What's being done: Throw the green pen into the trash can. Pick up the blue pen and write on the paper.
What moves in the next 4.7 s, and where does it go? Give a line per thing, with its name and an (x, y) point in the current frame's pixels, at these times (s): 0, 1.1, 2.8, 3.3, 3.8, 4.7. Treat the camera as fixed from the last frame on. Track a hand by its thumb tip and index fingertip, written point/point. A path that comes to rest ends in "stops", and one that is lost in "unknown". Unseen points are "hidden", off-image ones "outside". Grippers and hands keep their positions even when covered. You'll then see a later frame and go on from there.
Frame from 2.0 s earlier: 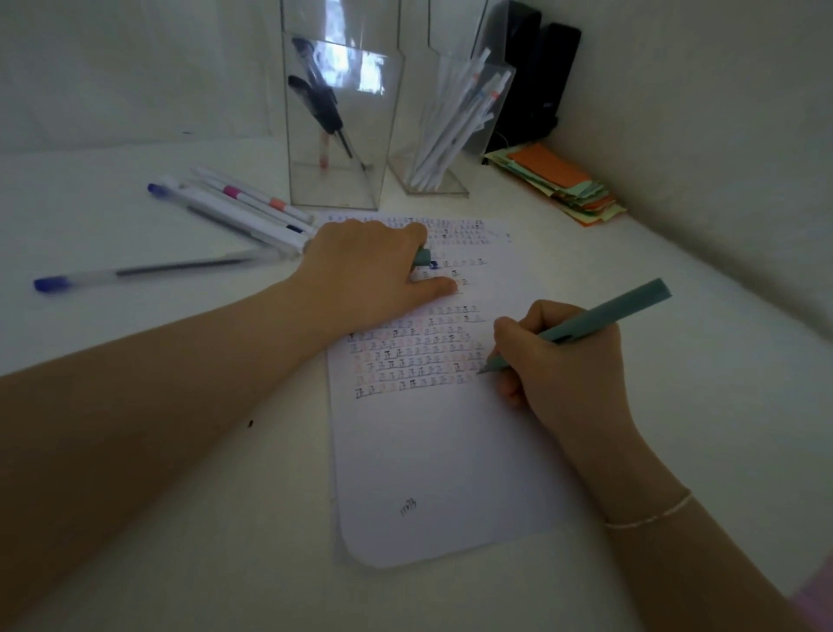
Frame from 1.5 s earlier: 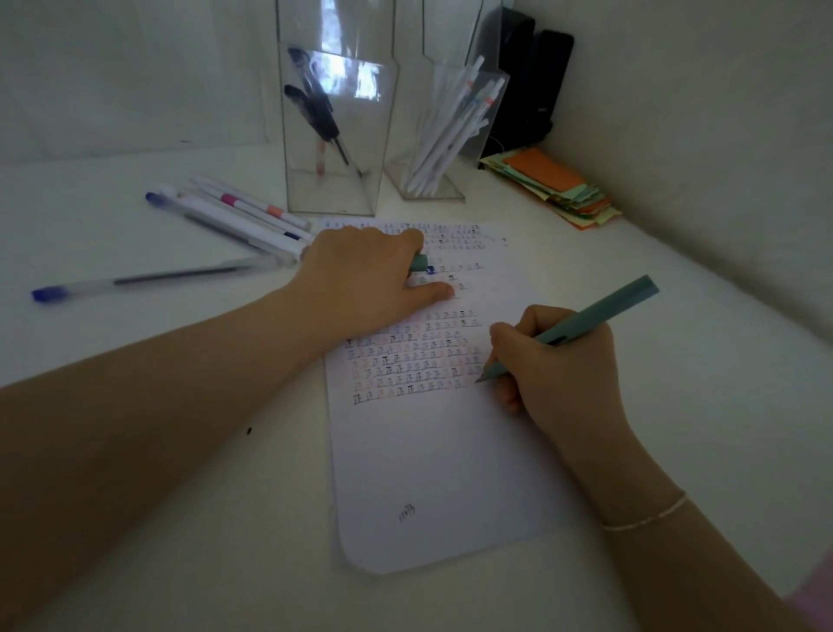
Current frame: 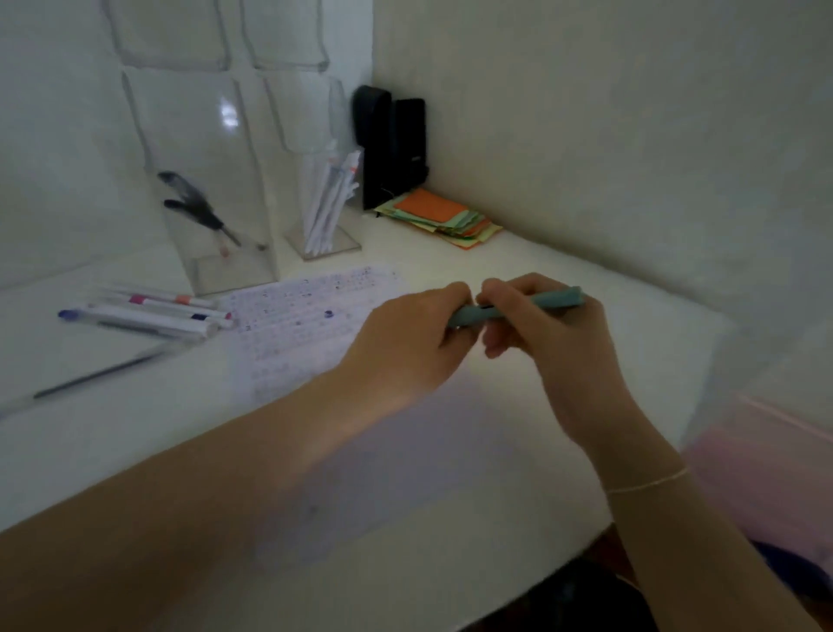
clear ballpoint pen with blue end: hidden hidden (66, 185) (237, 254) (272, 255) (439, 324)
left hand: (478, 317)/(467, 323) (685, 426)/(699, 414) (229, 321)/(222, 313) (211, 304)/(218, 326) (226, 317)/(191, 356) (328, 366)/(270, 376)
right hand: (491, 280)/(478, 305) (717, 566)/(704, 568) (72, 227)/(86, 208) (186, 264)/(196, 276) (221, 240)/(219, 287) (375, 340)/(397, 368)

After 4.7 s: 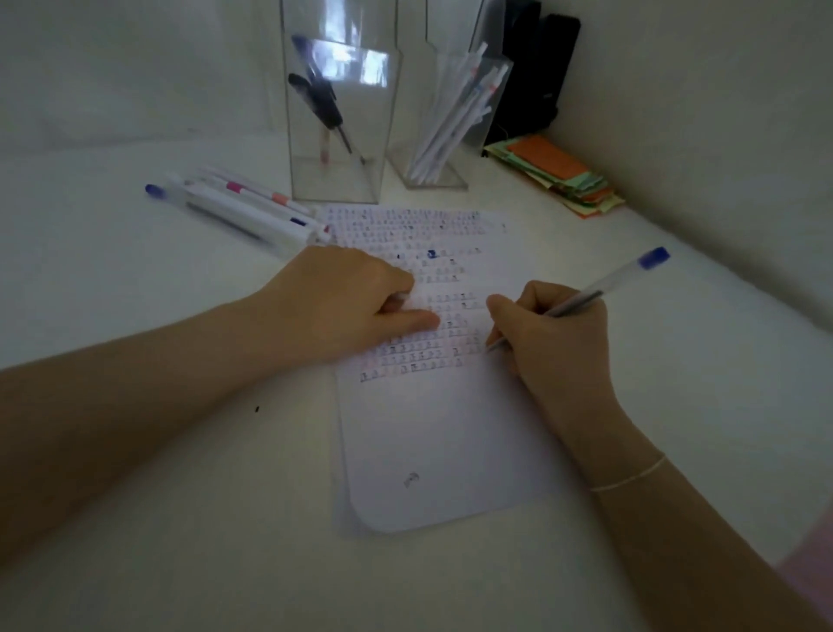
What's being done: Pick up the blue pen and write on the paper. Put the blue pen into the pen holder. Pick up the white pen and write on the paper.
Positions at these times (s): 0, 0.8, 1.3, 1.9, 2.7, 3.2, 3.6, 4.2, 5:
clear ballpoint pen with blue end: (579, 300) (571, 299) (568, 299) (539, 295) (492, 299) (464, 257) (371, 136) (340, 83) (355, 123)
thick white pen: (242, 214) (242, 214) (242, 214) (242, 214) (242, 214) (242, 214) (242, 214) (242, 214) (289, 221)
left hand: (440, 315)/(372, 310) (438, 317)/(371, 309) (439, 316)/(373, 309) (419, 281)/(422, 298) (431, 274)/(432, 300) (418, 232)/(425, 238) (364, 132)/(343, 71) (336, 215)/(331, 226) (210, 133)/(232, 144)
right hand: (491, 299)/(506, 335) (489, 309)/(506, 341) (490, 309)/(506, 341) (513, 266)/(507, 267) (488, 262)/(454, 287) (518, 216)/(515, 227) (380, 126)/(387, 123) (320, 12)/outside (299, 218)/(298, 206)

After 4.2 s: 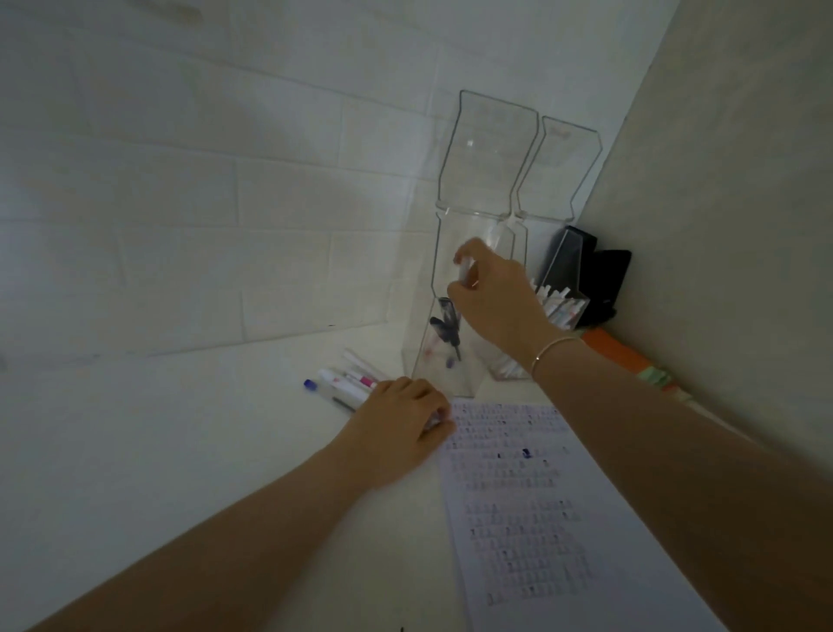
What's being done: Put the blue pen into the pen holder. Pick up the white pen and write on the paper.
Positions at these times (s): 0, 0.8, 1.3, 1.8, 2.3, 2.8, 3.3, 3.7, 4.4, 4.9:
clear ballpoint pen with blue end: (458, 313) (466, 340) stops
thick white pen: (345, 390) (407, 410) (479, 368) (511, 368) (539, 383) (543, 400) (665, 503) (668, 506) (670, 506) (695, 521)
left hand: (454, 420)/(440, 420) (364, 349)/(379, 358) (448, 378)/(454, 373) (495, 396)/(489, 412) (511, 417)/(510, 392) (516, 411)/(506, 428) (531, 499)/(506, 460) (531, 512)/(510, 462) (529, 512)/(507, 465) (542, 496)/(551, 478)
right hand: (457, 278)/(453, 262) (418, 414)/(415, 400) (479, 363)/(471, 364) (522, 362)/(551, 312) (514, 353)/(511, 375) (523, 372)/(510, 402) (599, 513)/(609, 535) (609, 517)/(623, 545) (610, 520)/(624, 545) (643, 491)/(647, 509)

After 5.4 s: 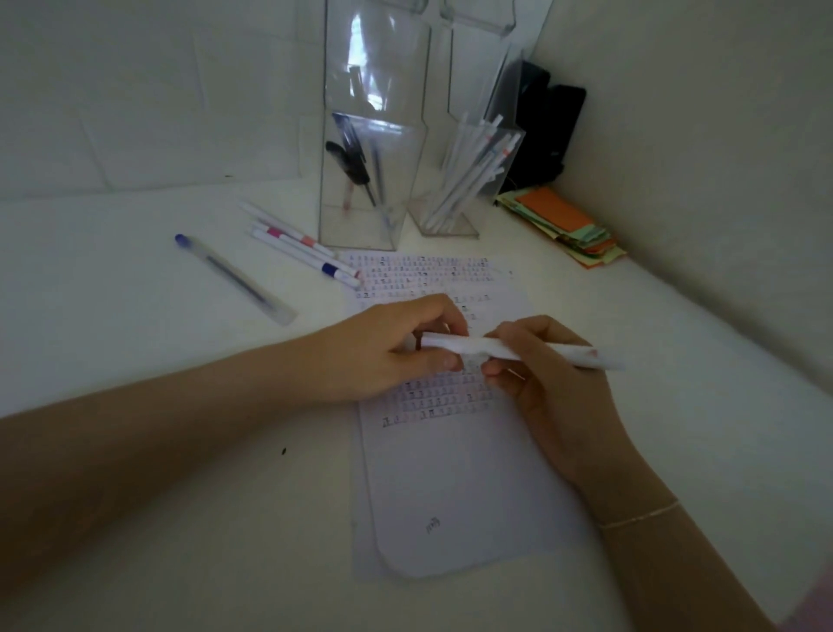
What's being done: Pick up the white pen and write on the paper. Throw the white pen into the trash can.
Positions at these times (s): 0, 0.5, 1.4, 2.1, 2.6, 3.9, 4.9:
thick white pen: (521, 351) (509, 342) outside hidden hidden hidden hidden
white pen with blue band: (305, 257) (305, 257) (305, 257) (305, 257) (305, 257) (340, 294) (468, 232)
left hand: (459, 357)/(465, 341) (465, 300)/(442, 336) outside/(819, 497) outside/(820, 498) (474, 284)/(496, 290) (338, 304)/(361, 299) (401, 236)/(410, 258)
right hand: (500, 333)/(498, 340) (515, 312)/(468, 330) outside outside (590, 266)/(564, 249) (421, 275)/(408, 266) (391, 201)/(389, 234)

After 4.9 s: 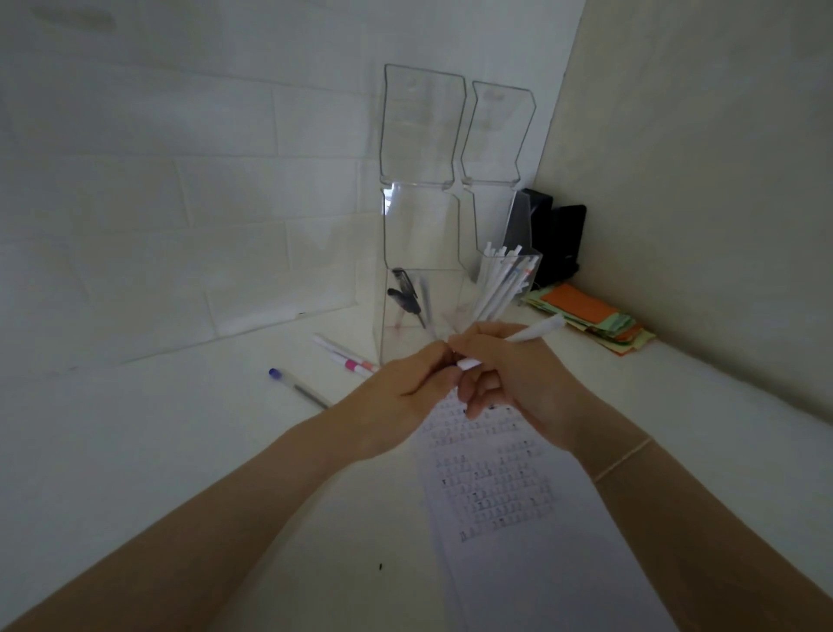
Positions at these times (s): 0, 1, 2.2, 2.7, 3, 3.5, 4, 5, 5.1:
white pen with blue band: (508, 343) (561, 398) (618, 460) (616, 461) (643, 460) (598, 466) (572, 456) (570, 440) (652, 432)
left hand: (460, 365)/(469, 382) (525, 407)/(480, 450) (500, 453)/(470, 462) (501, 453)/(471, 464) (504, 452)/(484, 466) (516, 464)/(495, 473) (530, 455)/(521, 466) (521, 411)/(505, 443) (567, 404)/(553, 433)
right hand: (449, 338)/(450, 364) (510, 372)/(489, 407) (567, 453)/(583, 480) (565, 451)/(580, 480) (567, 426)/(584, 463) (560, 421)/(553, 444) (580, 403)/(546, 440) (565, 418)/(567, 428) (638, 403)/(642, 418)

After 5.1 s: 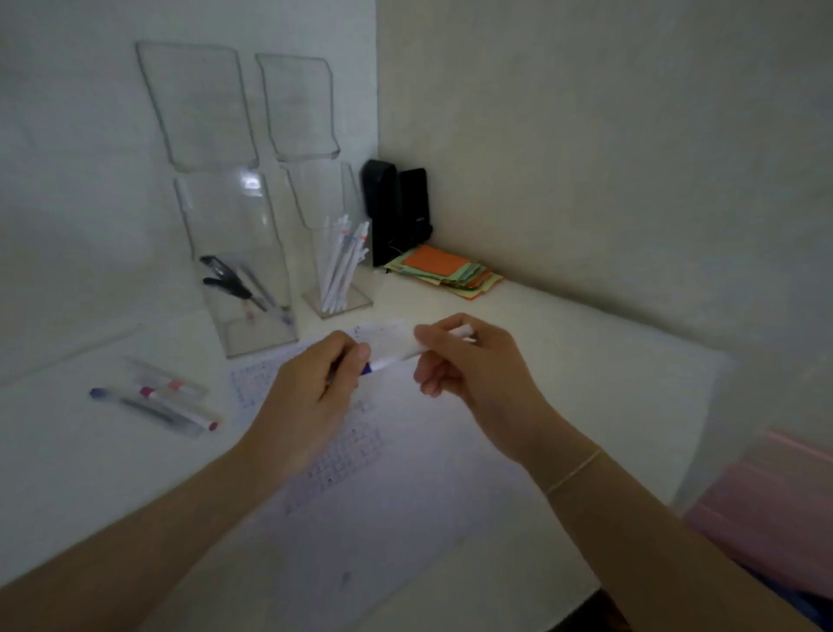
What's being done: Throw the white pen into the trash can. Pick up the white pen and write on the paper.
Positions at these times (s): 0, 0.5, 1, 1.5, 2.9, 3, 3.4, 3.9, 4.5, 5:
white pen with blue band: (409, 353) outside outside outside hidden hidden hidden hidden hidden hidden
white pen with pink band: (172, 405) hidden hidden hidden (170, 381) (177, 361) (185, 341) (207, 337) (414, 369) (416, 389)
left hand: (363, 349)/(359, 378) (723, 467)/(731, 445) (700, 451)/(712, 444) (700, 448)/(707, 446) (172, 388)/(199, 374) (181, 383)/(202, 371) (207, 375)/(222, 378) (212, 390)/(172, 421) (300, 388)/(278, 416) (347, 383)/(320, 405)
right hand: (417, 333)/(422, 345) outside outside outside (210, 378)/(214, 377) (230, 355)/(225, 356) (180, 348)/(201, 367) (216, 328)/(211, 359) (392, 356)/(400, 380) (390, 393)/(403, 417)

